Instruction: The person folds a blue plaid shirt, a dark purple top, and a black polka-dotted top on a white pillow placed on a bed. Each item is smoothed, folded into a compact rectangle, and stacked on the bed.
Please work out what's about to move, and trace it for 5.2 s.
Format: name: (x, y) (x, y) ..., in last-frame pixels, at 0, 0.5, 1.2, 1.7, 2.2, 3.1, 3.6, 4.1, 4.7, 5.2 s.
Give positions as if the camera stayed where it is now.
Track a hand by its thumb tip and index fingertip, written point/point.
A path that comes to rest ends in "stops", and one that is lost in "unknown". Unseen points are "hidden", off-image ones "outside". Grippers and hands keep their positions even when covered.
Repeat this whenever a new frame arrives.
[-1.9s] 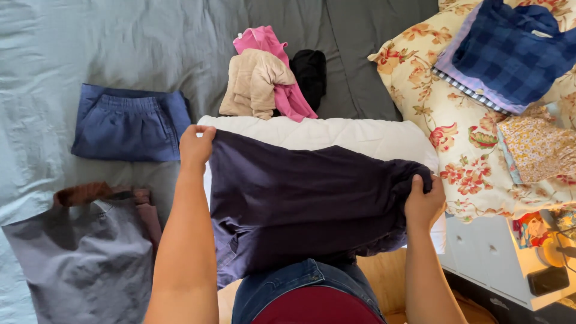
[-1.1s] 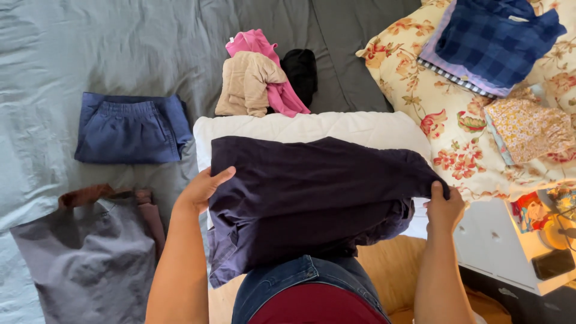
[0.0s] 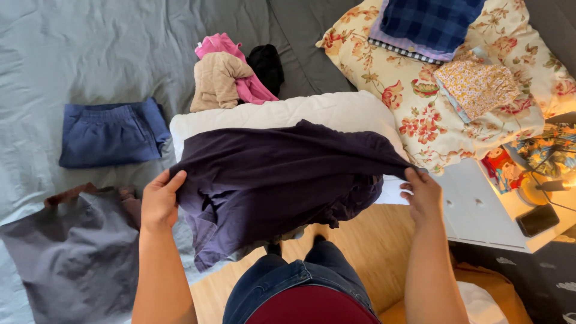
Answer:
dark purple top: (284, 182) (332, 206) (365, 256) (354, 232) (317, 197) (287, 101) (288, 141) (291, 137) (296, 148) (301, 158)
left hand: (182, 172)/(185, 166) (217, 177)/(208, 165) (243, 268)/(242, 257) (233, 227)/(235, 219) (161, 193)/(161, 191) (180, 165)/(154, 153) (190, 200)/(182, 174) (208, 182)/(211, 180) (211, 244)/(217, 236) (222, 246)/(234, 244)
right hand: (409, 170)/(407, 172) (525, 184)/(524, 187) (490, 240)/(497, 237) (488, 220)/(490, 216) (508, 167)/(512, 162) (439, 124)/(458, 121) (402, 160)/(407, 145) (339, 142)/(321, 131) (362, 179)/(356, 163) (401, 225)/(393, 220)

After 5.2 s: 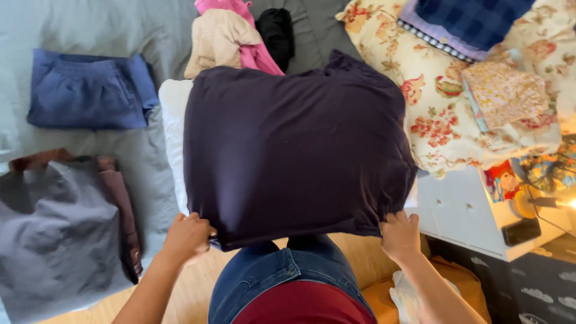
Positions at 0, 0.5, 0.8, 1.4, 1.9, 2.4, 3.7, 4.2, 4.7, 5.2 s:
dark purple top: (297, 153) (296, 139) (290, 135) (288, 142) (287, 141) (290, 135) (287, 136) (290, 137) (295, 125) (298, 126)
left hand: (202, 240)/(215, 238) (177, 196)/(186, 189) (182, 162)/(182, 171) (186, 190)/(189, 190) (173, 195)/(180, 193) (198, 158)/(195, 145) (194, 171)/(175, 183) (287, 125)/(279, 119) (314, 135)/(308, 132) (348, 122)/(347, 99)
right hand: (390, 235)/(383, 228) (425, 193)/(425, 176) (402, 132)/(408, 125) (407, 151)/(405, 147) (413, 184)/(412, 180) (383, 133)/(394, 117) (397, 150)/(403, 156) (394, 142)/(398, 145) (385, 148)/(383, 141) (388, 139)/(391, 125)

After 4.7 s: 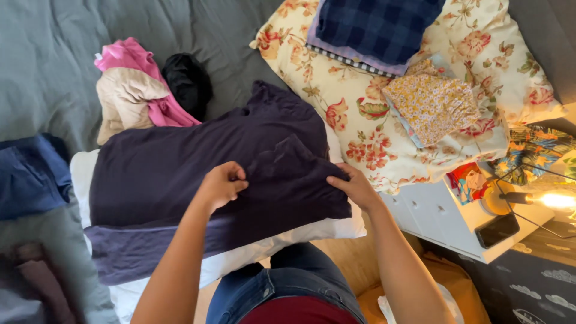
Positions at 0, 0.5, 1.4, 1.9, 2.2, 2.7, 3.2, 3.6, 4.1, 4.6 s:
dark purple top: (225, 176) (224, 181) (222, 192) (240, 187) (238, 190) (235, 182) (238, 183) (232, 189) (234, 214) (234, 213)
left hand: (247, 183)/(242, 179) (278, 165)/(271, 141) (273, 168)/(265, 149) (231, 164)/(222, 147) (231, 165)/(221, 147) (160, 134)/(158, 125) (151, 145)/(149, 137) (128, 171)/(115, 167) (112, 216)/(104, 209) (85, 197)/(76, 187)
right hand: (328, 180)/(327, 169) (327, 172)/(330, 153) (346, 171)/(352, 162) (335, 141)/(342, 136) (340, 135)/(349, 128) (314, 104)/(320, 101) (289, 91)/(294, 87) (343, 98)/(337, 87) (367, 178)/(360, 163) (376, 161)/(372, 148)

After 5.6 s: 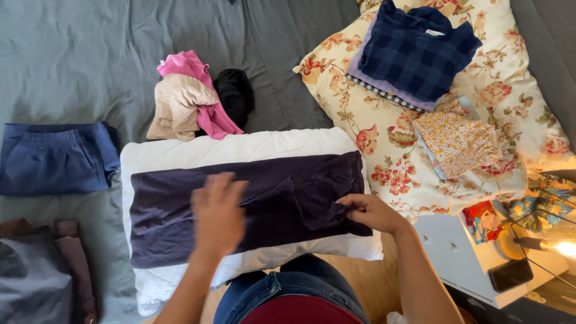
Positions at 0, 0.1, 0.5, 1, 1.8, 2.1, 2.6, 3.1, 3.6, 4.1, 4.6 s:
dark purple top: (252, 209) (243, 207) (243, 204) (242, 196) (242, 194) (241, 197) (250, 191) (260, 194) (244, 198) (241, 194) (252, 198)
left hand: (238, 211)/(242, 182) (275, 211)/(288, 180) (293, 206)/(297, 168) (287, 187)/(283, 169) (327, 203)/(343, 173) (329, 202)/(344, 173) (284, 192)/(278, 167) (157, 197)/(160, 186) (140, 186)/(138, 178) (140, 218)/(144, 211) (164, 204)/(139, 203)
right hand: (350, 215)/(340, 208) (351, 212)/(341, 205) (345, 176)/(342, 164) (337, 168)/(336, 152) (346, 148)/(341, 138) (354, 149)/(352, 145) (321, 175)/(325, 156) (250, 219)/(239, 211) (226, 201)/(216, 187) (214, 195)/(215, 192) (186, 233)/(189, 199)

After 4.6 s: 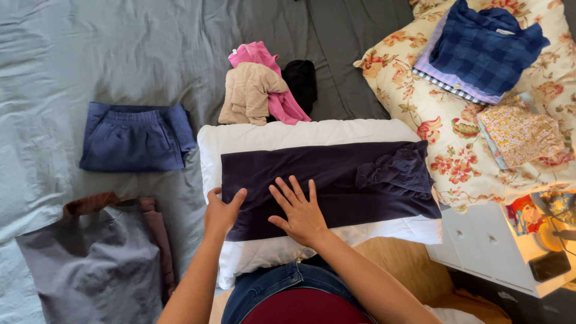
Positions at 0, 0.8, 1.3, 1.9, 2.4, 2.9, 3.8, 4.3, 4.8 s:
dark purple top: (328, 187) (362, 188) (362, 189) (354, 198) (346, 191) (345, 199) (331, 203) (335, 204) (353, 176)
left hand: (244, 192)/(216, 190) (345, 206)/(328, 170) (301, 199)/(289, 176) (300, 206)/(280, 208) (285, 205)/(276, 199) (311, 198)/(301, 166) (304, 220)/(287, 203) (330, 221)/(319, 204) (356, 220)/(366, 213)
right hand: (270, 220)/(272, 187) (357, 184)/(335, 176) (341, 197)/(345, 177) (320, 212)/(327, 188) (297, 213)/(303, 186) (344, 187)/(316, 175) (365, 194)/(367, 185) (362, 194)/(351, 204) (405, 179)/(376, 174)

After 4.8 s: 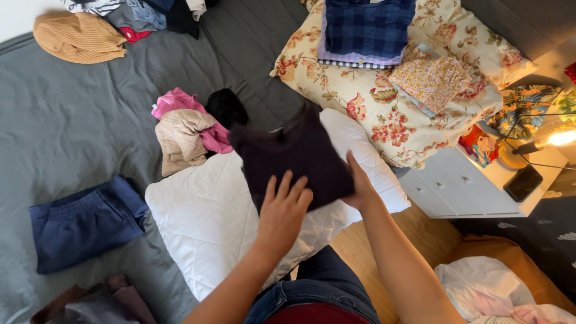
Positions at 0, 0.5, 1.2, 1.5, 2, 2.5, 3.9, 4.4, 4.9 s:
dark purple top: (295, 164) (295, 186) (296, 190) (294, 191) (291, 197) (286, 185) outside outside outside
left hand: (299, 203)/(306, 194) (262, 219)/(254, 220) (272, 219)/(265, 231) (269, 211)/(264, 225) (270, 209)/(254, 214) (262, 191)/(260, 192) (338, 20)/(327, 8) (368, 37)/(367, 21) (349, 49)/(343, 30)
right hand: (350, 151)/(326, 156) (339, 190)/(341, 194) (339, 180)/(352, 186) (328, 178)/(336, 187) (325, 185)/(338, 180) (321, 170)/(323, 181) (394, 26)/(414, 13) (370, 46)/(377, 27) (370, 35)/(376, 17)

